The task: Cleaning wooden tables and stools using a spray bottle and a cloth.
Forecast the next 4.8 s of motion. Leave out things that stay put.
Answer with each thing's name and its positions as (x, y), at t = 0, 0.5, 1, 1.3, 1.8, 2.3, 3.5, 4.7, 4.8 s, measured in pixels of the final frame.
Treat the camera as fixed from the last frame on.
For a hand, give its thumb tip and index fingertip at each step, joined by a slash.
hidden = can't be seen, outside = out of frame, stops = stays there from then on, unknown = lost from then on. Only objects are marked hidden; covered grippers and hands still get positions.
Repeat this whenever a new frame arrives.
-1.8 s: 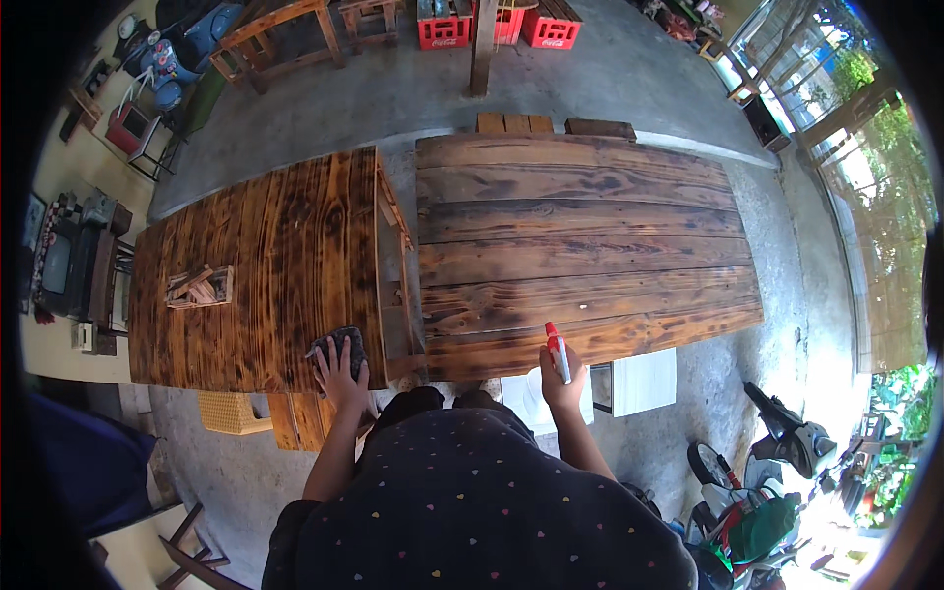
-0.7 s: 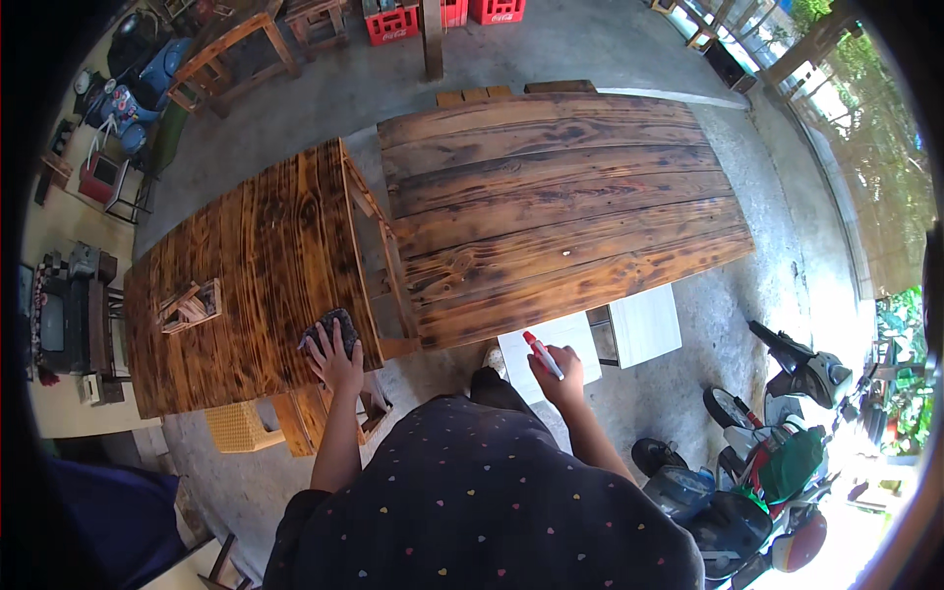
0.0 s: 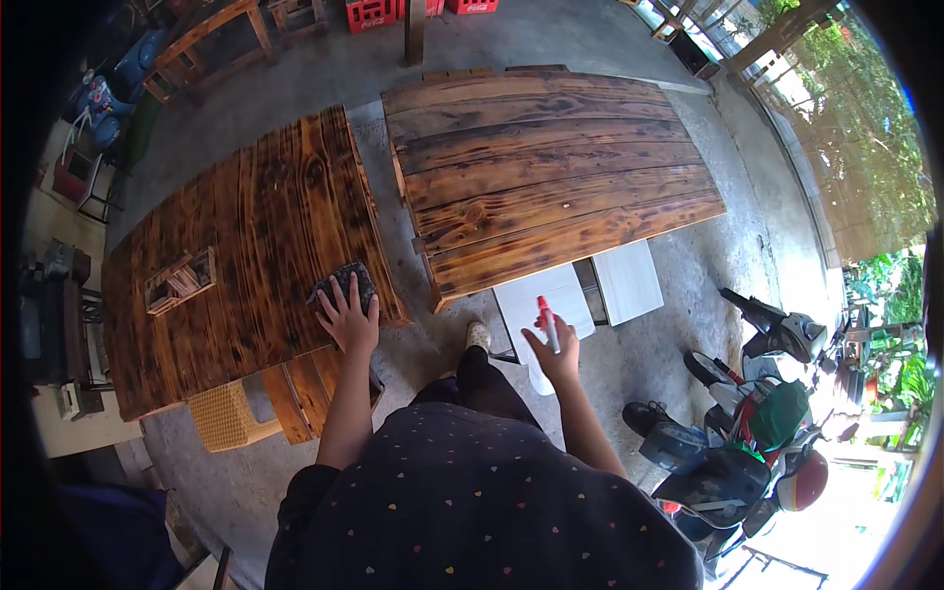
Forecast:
dark gray cleaning cloth: (335, 298) (336, 296) (327, 300) (328, 292) (330, 289) (437, 257) (465, 255) (569, 195) (593, 194)
white spray bottle with red nozzle: (547, 333) (580, 299) (578, 263) (551, 237) (557, 215) (603, 245) (614, 338) (642, 224) (641, 226)
right hand: (532, 329)/(541, 330) (566, 293)/(574, 293) (564, 257)/(571, 258) (540, 233)/(549, 239) (543, 213)/(551, 220) (591, 238)/(595, 242) (613, 325)/(614, 326) (656, 226)/(664, 215) (657, 227)/(664, 215)

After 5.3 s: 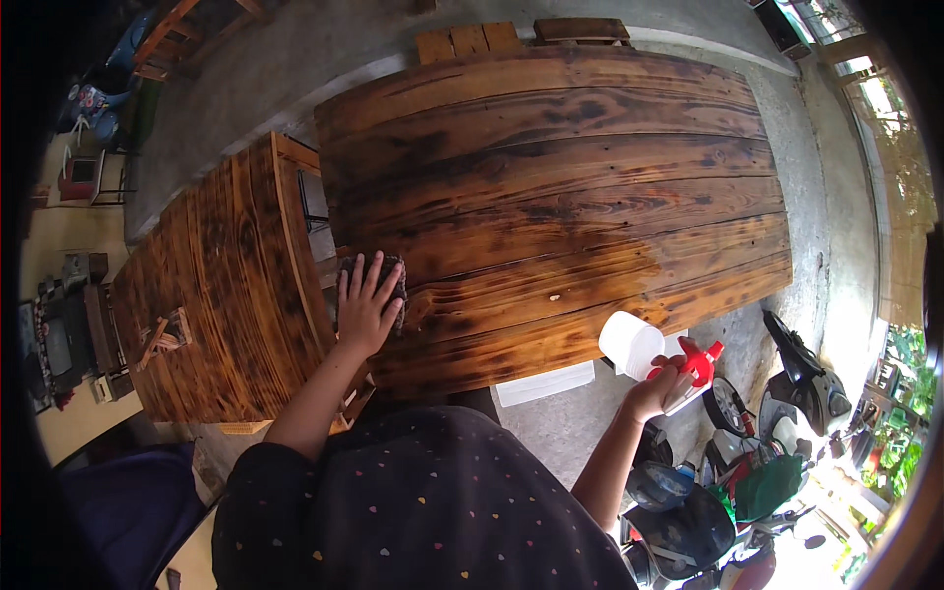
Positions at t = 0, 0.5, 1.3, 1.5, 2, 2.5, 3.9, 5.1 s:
dark gray cleaning cloth: (372, 288) (615, 211) (483, 158) (596, 159) (373, 203) (573, 140) (548, 81) (358, 199)
left hand: (409, 300)/(409, 266) (649, 251)/(661, 222) (529, 162)/(524, 129) (632, 182)/(636, 153) (406, 202)/(406, 170) (610, 170)/(618, 142) (571, 89)/(571, 64) (386, 203)/(381, 171)
right hand: (669, 366)/(690, 348) (669, 369)/(690, 352) (673, 372)/(695, 355) (674, 371)/(695, 355) (677, 375)/(695, 358) (674, 374)/(697, 359) (677, 377)/(699, 363) (690, 348)/(708, 337)

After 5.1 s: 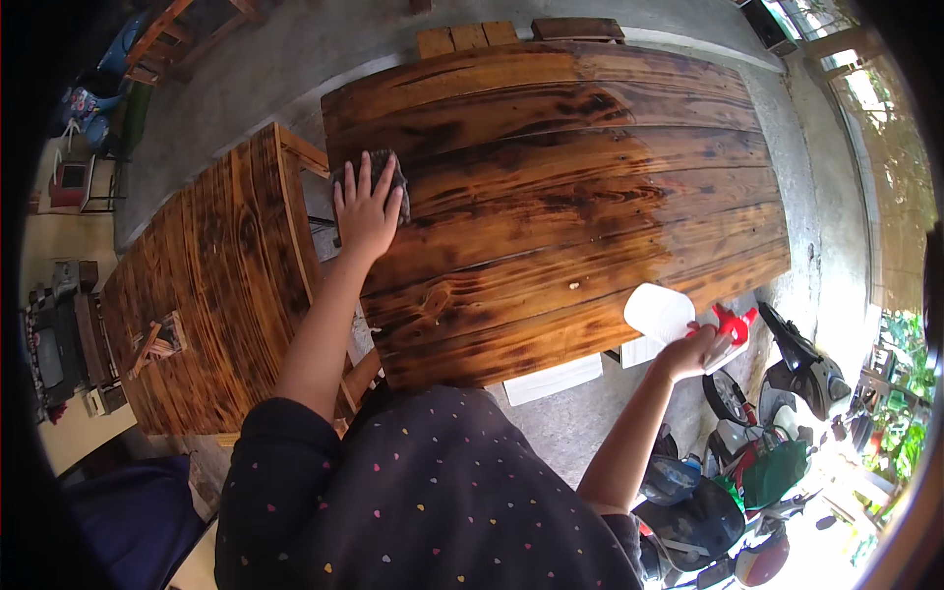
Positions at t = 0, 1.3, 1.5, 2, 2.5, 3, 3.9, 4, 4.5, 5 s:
dark gray cleaning cloth: (370, 189) (446, 322) (442, 331) (495, 318) (546, 304) (683, 261) (765, 242) (763, 244) (697, 290) (556, 415)
white spray bottle with red nozzle: (683, 320) (603, 494) (635, 443) (689, 385) (709, 374) (714, 400) (725, 432) (730, 430) (722, 403) (638, 407)
left hand: (399, 194)/(394, 160) (470, 332)/(471, 301) (466, 339)/(468, 308) unknown
right hand: (708, 328)/(724, 317) (600, 491)/(614, 478) (627, 444)/(639, 429) (692, 370)/(693, 371) (706, 366)/(707, 364) (710, 392)/(711, 392) (721, 426)/(721, 427) (725, 424)/(725, 426) (720, 396)/(722, 394) (624, 410)/(624, 400)

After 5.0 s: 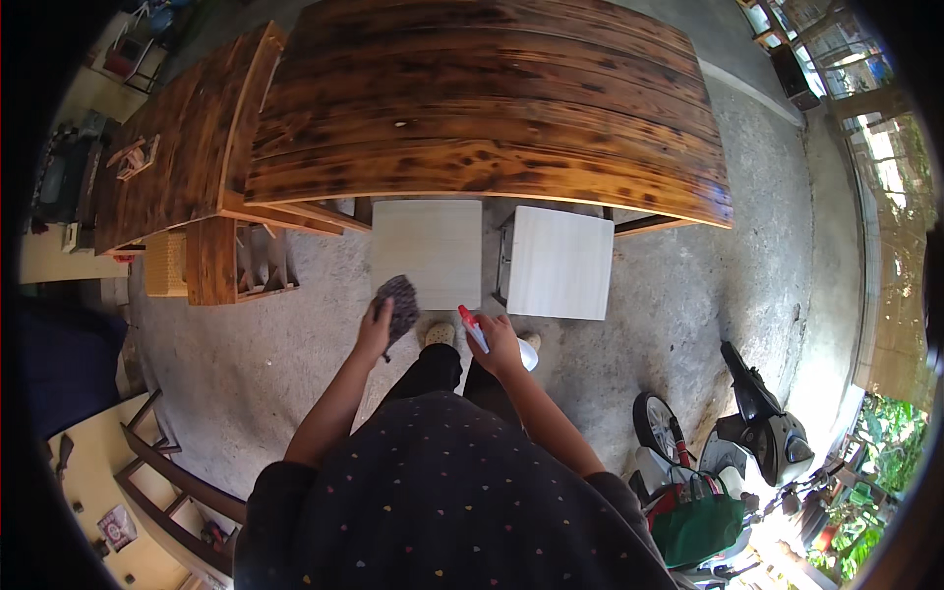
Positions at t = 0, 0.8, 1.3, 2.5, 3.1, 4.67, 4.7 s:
dark gray cleaning cloth: (394, 308) (399, 273) (466, 247) (383, 291) (465, 302) (577, 316) (571, 319)
white spray bottle with red nozzle: (494, 339) (454, 344) (459, 333) (517, 373) (564, 366) (573, 394) (572, 396)
left hand: (392, 297)/(392, 294) (410, 289)/(413, 268) (479, 252)/(485, 235) (402, 311)/(403, 288) (471, 318)/(473, 297) (578, 335)/(592, 329) (571, 337)/(585, 332)
right hand: (473, 333)/(478, 324) (451, 345)/(454, 328) (461, 342)/(462, 312) (516, 371)/(522, 353) (563, 353)/(567, 352) (569, 394)/(578, 380) (569, 396)/(577, 381)

